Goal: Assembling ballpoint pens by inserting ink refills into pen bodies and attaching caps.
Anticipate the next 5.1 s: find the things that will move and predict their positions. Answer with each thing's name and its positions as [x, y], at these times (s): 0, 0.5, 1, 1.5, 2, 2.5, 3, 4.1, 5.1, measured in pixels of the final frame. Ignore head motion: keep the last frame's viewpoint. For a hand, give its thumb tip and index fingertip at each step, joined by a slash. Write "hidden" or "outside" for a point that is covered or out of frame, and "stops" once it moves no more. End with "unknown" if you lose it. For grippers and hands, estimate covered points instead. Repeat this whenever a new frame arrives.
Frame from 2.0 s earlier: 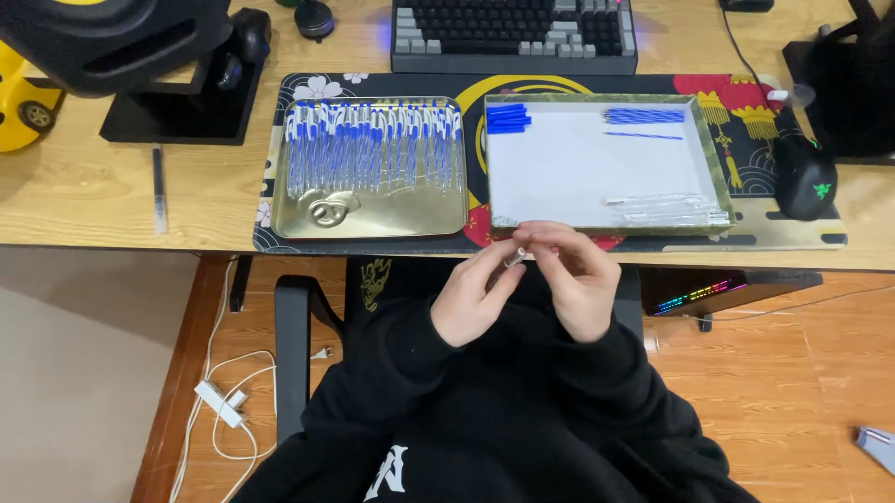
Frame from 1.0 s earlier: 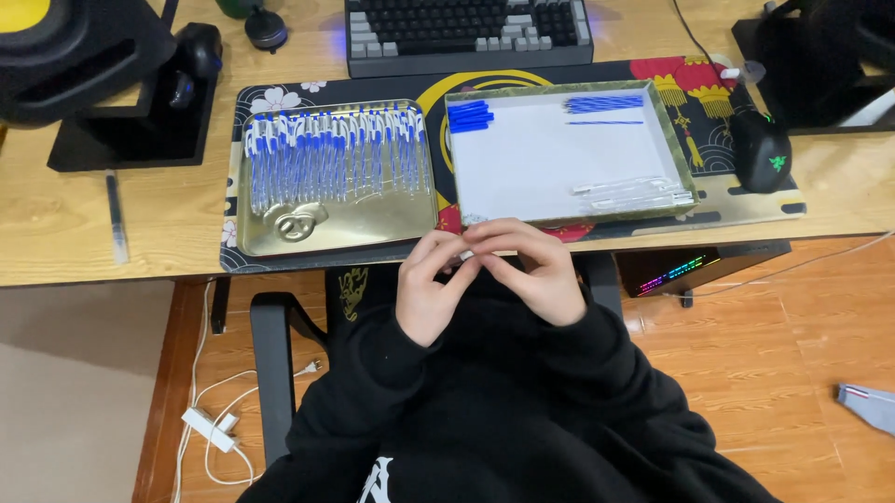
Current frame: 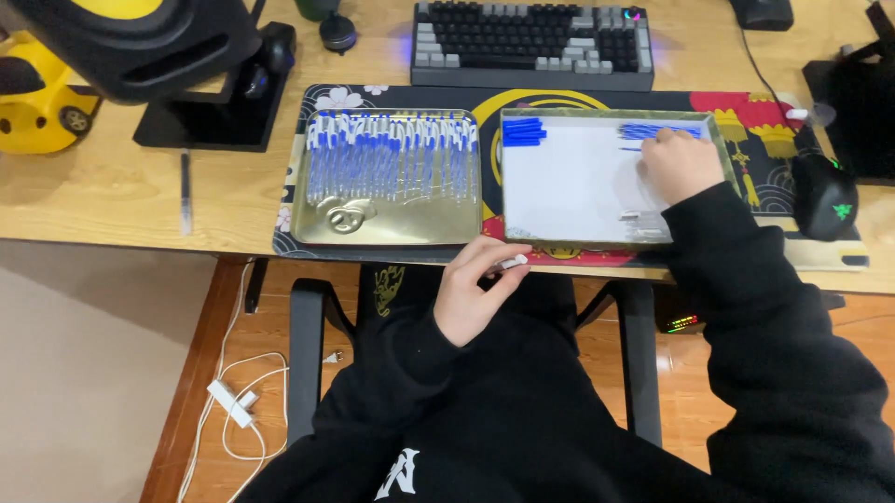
clear pen barrel with white clip: [506, 265] [502, 272] [503, 273] [475, 249] [485, 254] [469, 244] [466, 245] [468, 250] [498, 265]
thin blue ink refill: [636, 149] [639, 178] [599, 207] hidden [461, 271] [445, 255] hidden hidden hidden
blue pen plunger cap: hidden hidden hidden hidden hidden hidden hidden [545, 221] [541, 252]
left hand: [527, 268]/[531, 247] [524, 270]/[534, 253] [526, 272]/[536, 252] [499, 246]/[501, 232] [505, 255]/[506, 237] [487, 243]/[487, 225] [487, 242]/[488, 226] [485, 244]/[485, 233] [508, 264]/[514, 246]
right hand: [644, 159]/[653, 153] [641, 180]/[631, 159] [606, 178]/[581, 156] [608, 222]/[605, 184] [534, 230]/[525, 234] [520, 213]/[513, 188] [518, 138]/[524, 127] [534, 223]/[532, 215] [539, 250]/[536, 248]

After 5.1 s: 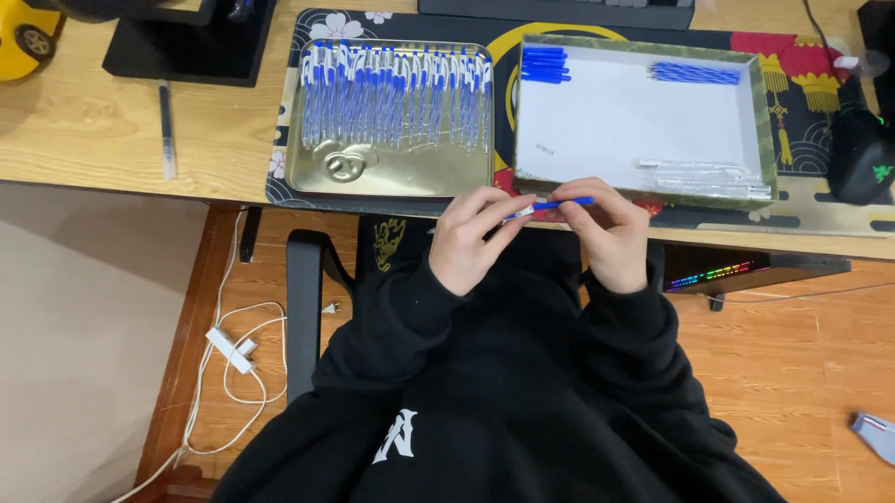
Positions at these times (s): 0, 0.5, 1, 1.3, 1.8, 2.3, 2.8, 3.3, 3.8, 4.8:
clear pen barrel with white clip: [515, 215] [516, 215] [512, 213] [518, 216] [509, 199] [526, 169] [471, 128] [418, 88] [411, 60] [421, 77]
blue pen plunger cap: [562, 203] [556, 203] [540, 205] [536, 209] [526, 195] [545, 164] hidden hidden hidden hidden
left hand: [525, 215]/[534, 195] [527, 216]/[536, 197] [523, 215]/[529, 199] [526, 217]/[532, 203] [515, 204]/[519, 186] [523, 177]/[536, 139] [486, 162]/[513, 129] [437, 83]/[424, 72] [425, 38]/[409, 64] [581, 158]/[586, 108]
right hand: [561, 201]/[557, 198] [550, 204]/[553, 191] [542, 202]/[541, 185] [543, 204]/[544, 203] [537, 200]/[529, 189] [603, 181]/[590, 163] [562, 183]/[561, 180] [562, 181]/[558, 179] [561, 181]/[557, 175] [606, 154]/[607, 132]

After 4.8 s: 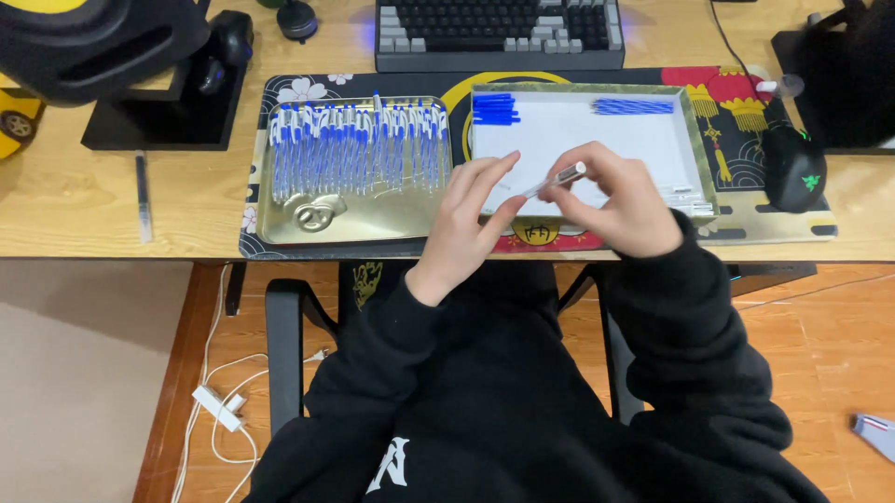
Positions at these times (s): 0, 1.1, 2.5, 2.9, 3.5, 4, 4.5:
clear pen barrel with white clip: [554, 182] [472, 177] [476, 188] [476, 183] [469, 181] [466, 190] [465, 192]
thin blue ink refill: hidden hidden hidden hidden [638, 76] [605, 142] [533, 164]
left hand: [521, 196]/[518, 153] [446, 194]/[455, 179] [450, 207]/[466, 188] [454, 200]/[470, 181] [458, 200]/[460, 187] [459, 205]/[459, 194] [459, 204]/[453, 193]
right hand: [545, 190]/[542, 171] [512, 173]/[498, 152] [534, 162]/[525, 132] [618, 118]/[623, 112] [635, 88]/[634, 68] [576, 150]/[568, 149] [502, 177]/[498, 170]

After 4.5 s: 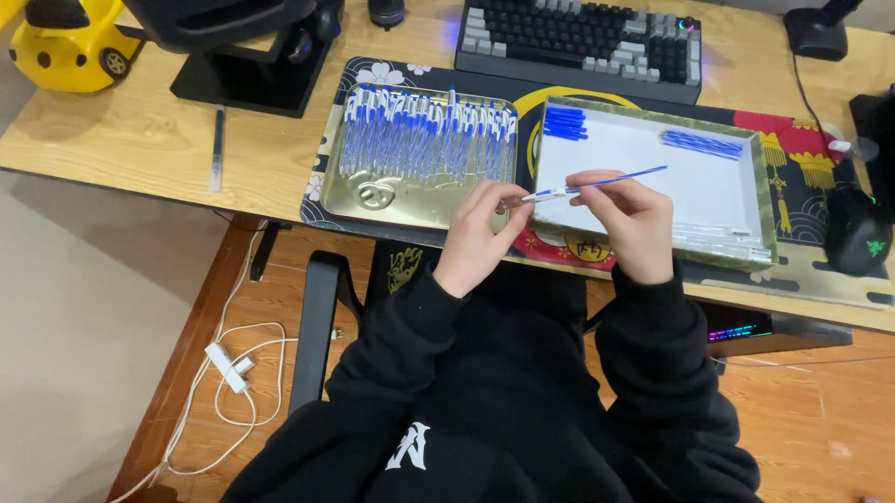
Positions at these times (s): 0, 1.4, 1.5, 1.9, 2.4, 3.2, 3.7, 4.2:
clear pen barrel with white clip: [538, 196] [523, 192] [538, 209] [557, 230] [560, 235] stops
blue pen plunger cap: hidden [543, 200] [556, 213] [617, 226] [615, 232] [610, 244] [597, 236] [589, 239]
left hand: [530, 207]/[527, 195] [525, 203]/[525, 194] [541, 219]/[542, 211] [557, 238]/[558, 225] [556, 245]/[560, 224] [562, 251]/[568, 227] [551, 245]/[551, 231] [553, 247]/[556, 233]
right hand: [579, 188]/[576, 180] [553, 203]/[545, 196] [557, 217]/[553, 206] [623, 226]/[619, 216] [602, 236]/[616, 216] [593, 249]/[595, 240] [613, 238]/[616, 231] [596, 240]/[598, 234]

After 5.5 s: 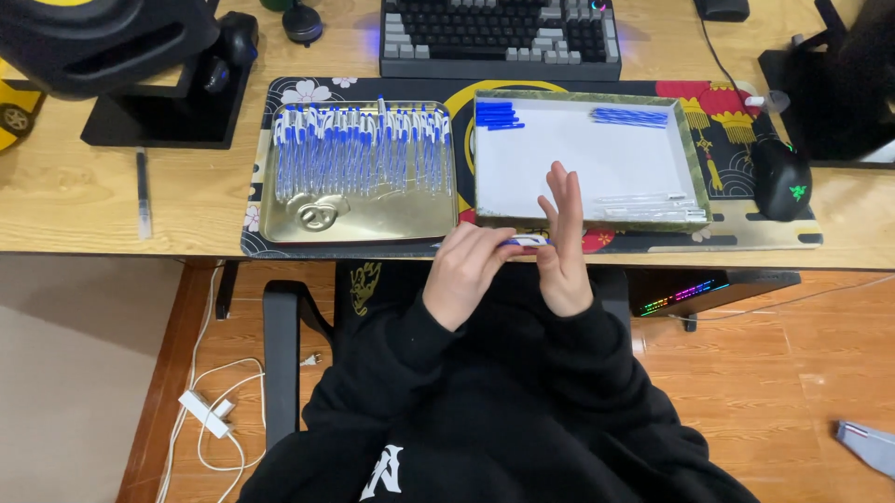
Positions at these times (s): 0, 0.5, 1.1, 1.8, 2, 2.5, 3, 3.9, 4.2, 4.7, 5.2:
clear pen barrel with white clip: [512, 242] [346, 150] hidden hidden hidden hidden hidden hidden hidden hidden hidden
clear pen barrel with white clip: hidden hidden hidden [537, 213] [501, 210] [530, 229] [562, 250] [482, 216] stops
left hand: [519, 248]/[516, 231] [359, 161]/[347, 134] [425, 173]/[426, 170] [531, 212]/[539, 177] [500, 216]/[502, 175] [568, 495]/[590, 469] [571, 289]/[580, 281] [478, 230]/[478, 201] [484, 231]/[482, 200] stops
right hand: [547, 251]/[574, 174] [598, 199]/[611, 165] [632, 168]/[628, 163] [534, 218]/[524, 209] [508, 234]/[487, 207] [498, 215]/[495, 200] [506, 199]/[508, 198] [520, 203]/[530, 193] [507, 210]/[516, 199] [509, 213]/[516, 200] [502, 214]/[505, 206]

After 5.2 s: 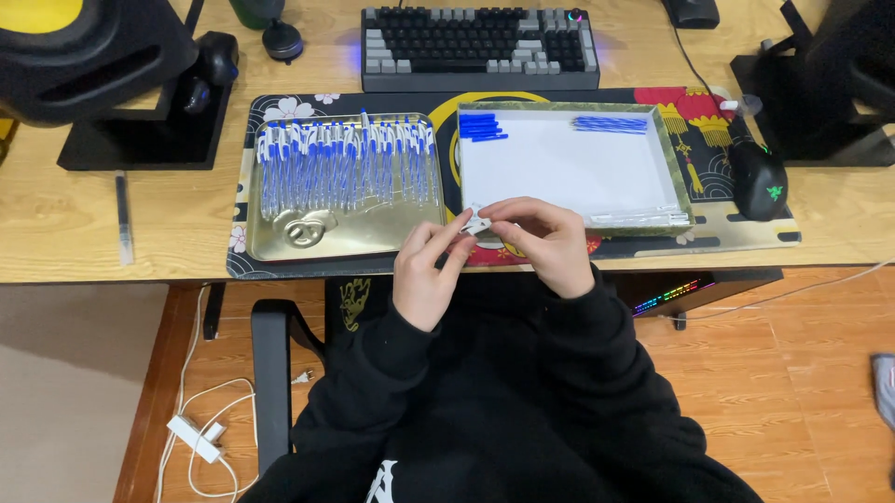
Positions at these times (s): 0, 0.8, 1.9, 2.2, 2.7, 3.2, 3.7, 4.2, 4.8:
clear pen barrel with white clip: [474, 228] [471, 224] [451, 215] [462, 218] [459, 220] [438, 215] [434, 213] [454, 222] [466, 227]
thin blue ink refill: hidden hidden [585, 142] [562, 174] [512, 202] hidden hidden hidden hidden
blue pen plunger cap: [489, 137] [489, 137] [489, 137] [489, 137] [489, 137] [489, 137] [487, 153] [490, 217] [493, 223]
left hand: [472, 242]/[469, 212] [474, 237]/[475, 216] [471, 219]/[461, 204] [480, 223]/[467, 211] [478, 225]/[464, 215] [456, 218]/[448, 209] [453, 216]/[440, 207] [472, 226]/[460, 217] [480, 232]/[472, 222]
right hand: [488, 226]/[490, 217] [590, 135]/[598, 134] [587, 151]/[579, 127] [549, 178]/[541, 174] [494, 211]/[490, 202] [507, 141]/[501, 135] [506, 165]/[499, 157] [515, 212]/[500, 215] [506, 218]/[503, 219]

